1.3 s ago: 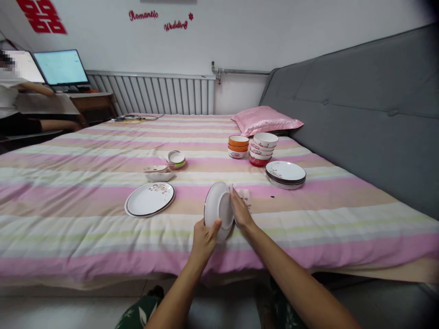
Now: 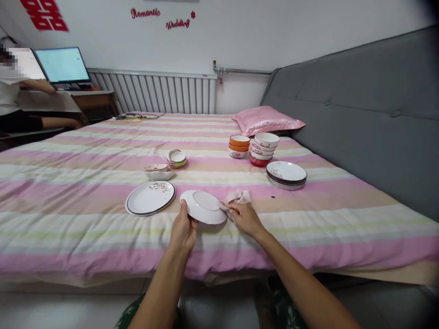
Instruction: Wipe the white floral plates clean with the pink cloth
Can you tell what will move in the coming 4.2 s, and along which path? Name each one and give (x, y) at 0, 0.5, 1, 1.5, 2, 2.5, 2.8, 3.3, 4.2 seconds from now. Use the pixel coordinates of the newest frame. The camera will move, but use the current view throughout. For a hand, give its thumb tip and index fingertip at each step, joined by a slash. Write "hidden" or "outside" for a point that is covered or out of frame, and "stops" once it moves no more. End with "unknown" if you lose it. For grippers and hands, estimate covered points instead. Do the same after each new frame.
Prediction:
white floral plate with dark rim: (204, 207) (204, 203) (212, 204) (227, 203) (221, 206) (220, 207) (219, 206) (215, 205) (219, 206)
pale pink cloth: (237, 199) (233, 199) (232, 197) (236, 203) (236, 209) (234, 210) (233, 210) (236, 200) (233, 211)
left hand: (185, 201)/(190, 196) (194, 202)/(201, 196) (217, 213)/(223, 209) (231, 224)/(235, 226) (222, 219)/(227, 207) (221, 218)/(227, 208) (220, 217)/(226, 207) (214, 214)/(217, 206) (219, 216)/(224, 207)
right hand: (231, 211)/(222, 208) (220, 216)/(213, 215) (219, 207)/(213, 204) (234, 188)/(229, 184) (235, 193)/(234, 187) (231, 192)/(230, 189) (226, 195)/(226, 193) (224, 218)/(222, 215) (229, 195)/(226, 193)

